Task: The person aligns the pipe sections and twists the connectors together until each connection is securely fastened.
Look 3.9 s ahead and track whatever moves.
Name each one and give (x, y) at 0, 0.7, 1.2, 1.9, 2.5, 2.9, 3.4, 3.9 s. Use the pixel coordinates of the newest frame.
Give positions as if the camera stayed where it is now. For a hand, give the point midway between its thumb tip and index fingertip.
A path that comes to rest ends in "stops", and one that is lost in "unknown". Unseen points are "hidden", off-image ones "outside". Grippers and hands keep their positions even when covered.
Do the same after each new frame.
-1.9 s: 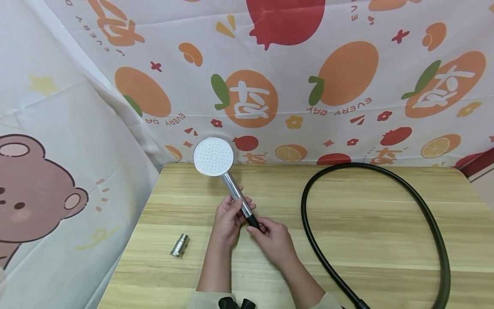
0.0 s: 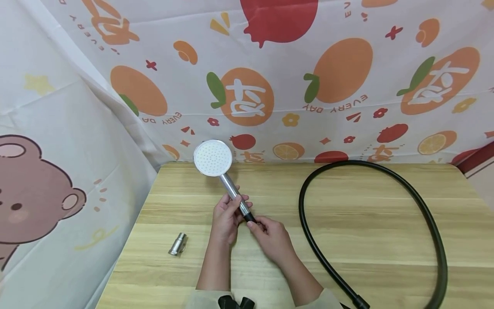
chrome handheld shower head: (222, 174) (224, 176) (222, 176) (218, 180) (217, 183) (221, 184) (224, 184) (225, 185)
black shower hose: (421, 203) (421, 204) (422, 205) (423, 209) (423, 209) (421, 207) (421, 207) (438, 209)
right hand: (234, 224) (234, 224) (234, 224) (268, 231) (303, 244) (311, 267) (310, 268) (304, 256)

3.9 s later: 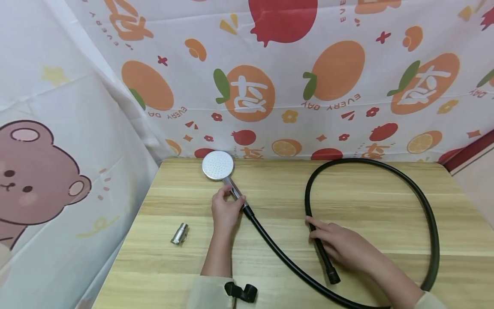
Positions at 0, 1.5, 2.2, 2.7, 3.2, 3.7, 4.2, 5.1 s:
black shower hose: (423, 197) (447, 198) (457, 196) (456, 197) (459, 199) (469, 209) (472, 210) (461, 203)
small silver metal connector: (180, 233) (180, 233) (180, 233) (180, 233) (180, 230) (200, 210) (241, 195) (250, 197)
left hand: (225, 192) (227, 193) (216, 195) (171, 215) (171, 231) (193, 207) (233, 192) (241, 192)
right hand: (301, 244) (263, 206) (266, 211) (265, 212) (263, 211) (263, 211) (268, 207) (265, 205)

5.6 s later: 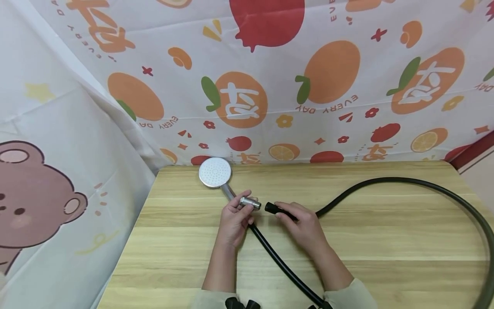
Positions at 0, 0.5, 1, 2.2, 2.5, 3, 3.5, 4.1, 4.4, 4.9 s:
small silver metal connector: (250, 203) (254, 203) (256, 205) (259, 205) (260, 204) (263, 203) stops
left hand: (239, 199) (242, 197) (244, 200) (247, 198) (245, 195) (249, 198) (250, 201) (253, 203) stops

